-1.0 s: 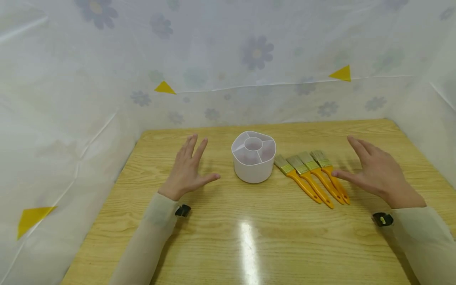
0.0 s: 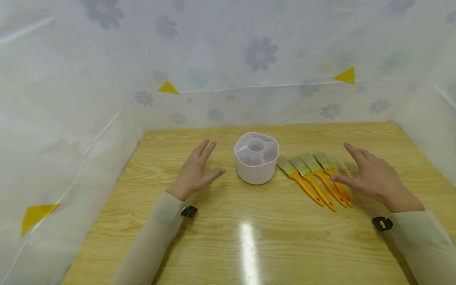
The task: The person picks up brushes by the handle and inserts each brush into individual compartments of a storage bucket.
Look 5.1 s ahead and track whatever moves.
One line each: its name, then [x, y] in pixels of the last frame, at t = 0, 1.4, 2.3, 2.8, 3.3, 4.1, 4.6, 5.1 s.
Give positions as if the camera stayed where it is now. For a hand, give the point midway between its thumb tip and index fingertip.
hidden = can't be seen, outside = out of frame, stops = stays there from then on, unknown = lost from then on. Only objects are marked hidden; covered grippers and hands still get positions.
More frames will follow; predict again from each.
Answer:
left hand: [222, 156] [234, 143] [239, 142] stops
right hand: [342, 160] [336, 165] [333, 171] [332, 173] [332, 173] [331, 171] stops

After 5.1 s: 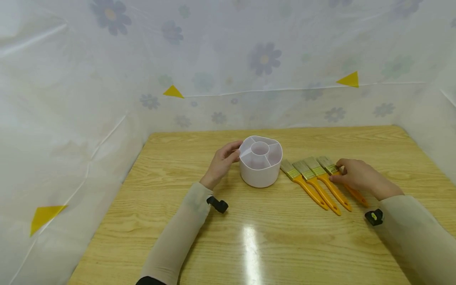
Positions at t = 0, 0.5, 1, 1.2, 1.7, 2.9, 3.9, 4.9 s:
paintbrush with orange handle: [338, 176] [341, 176] [341, 175] [341, 175] [340, 173] [342, 164] [337, 160] [331, 161]
right hand: [333, 172] [334, 171] [334, 170] [334, 170] [335, 169] [335, 159] [331, 156] [325, 156]

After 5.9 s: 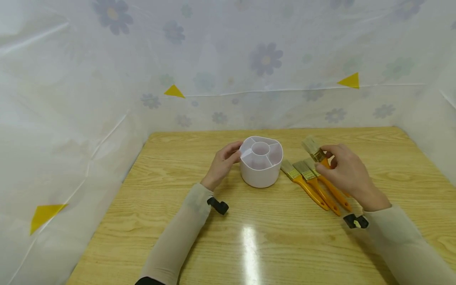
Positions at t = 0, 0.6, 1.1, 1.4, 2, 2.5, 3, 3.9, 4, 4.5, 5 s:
paintbrush with orange handle: [325, 162] [321, 164] [319, 165] [317, 165] [316, 164] [315, 164] [312, 164] [304, 161] [303, 161] [297, 160] [294, 159]
right hand: [320, 157] [315, 158] [314, 159] [313, 159] [312, 159] [311, 159] [308, 159] [299, 156] [298, 155] [293, 154] [290, 154]

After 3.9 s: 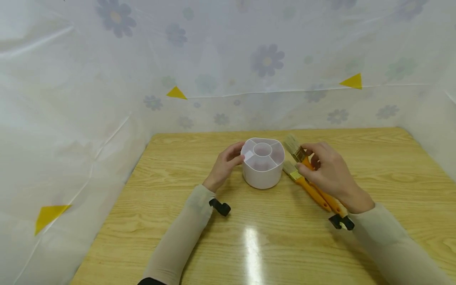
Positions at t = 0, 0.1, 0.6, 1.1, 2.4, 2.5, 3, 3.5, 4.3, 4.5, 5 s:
paintbrush with orange handle: [306, 162] [305, 162] [299, 161] [297, 160] [289, 158] [289, 158] [287, 158] [285, 156] [282, 153] [281, 153] [278, 151]
right hand: [301, 157] [300, 156] [295, 155] [292, 155] [283, 153] [282, 153] [281, 152] [280, 151] [277, 149] [275, 147] [273, 146]

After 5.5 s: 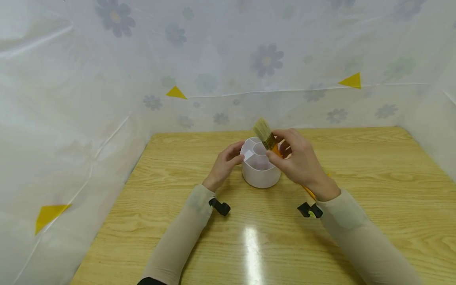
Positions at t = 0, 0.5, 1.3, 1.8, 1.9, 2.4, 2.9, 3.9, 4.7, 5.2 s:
paintbrush with orange handle: [276, 150] [275, 150] [273, 147] [272, 146] [272, 146] [270, 144] [267, 141] [264, 140] [264, 144] [264, 148]
right hand: [272, 143] [271, 143] [270, 142] [268, 140] [267, 139] [266, 138] [263, 134] [260, 132] [260, 137] [260, 140]

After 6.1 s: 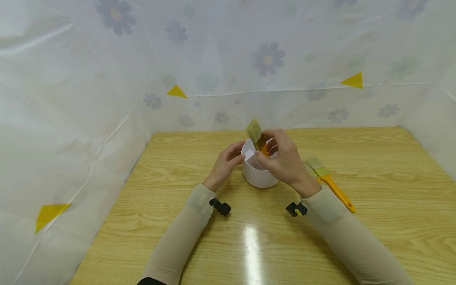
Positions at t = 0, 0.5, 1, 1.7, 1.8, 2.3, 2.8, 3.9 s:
paintbrush with orange handle: [265, 151] [265, 152] [265, 154] [264, 156] [264, 156] [261, 159] [261, 161] [259, 164]
right hand: [261, 144] [261, 144] [260, 146] [258, 149] [257, 150] [255, 152] [254, 153] [253, 156]

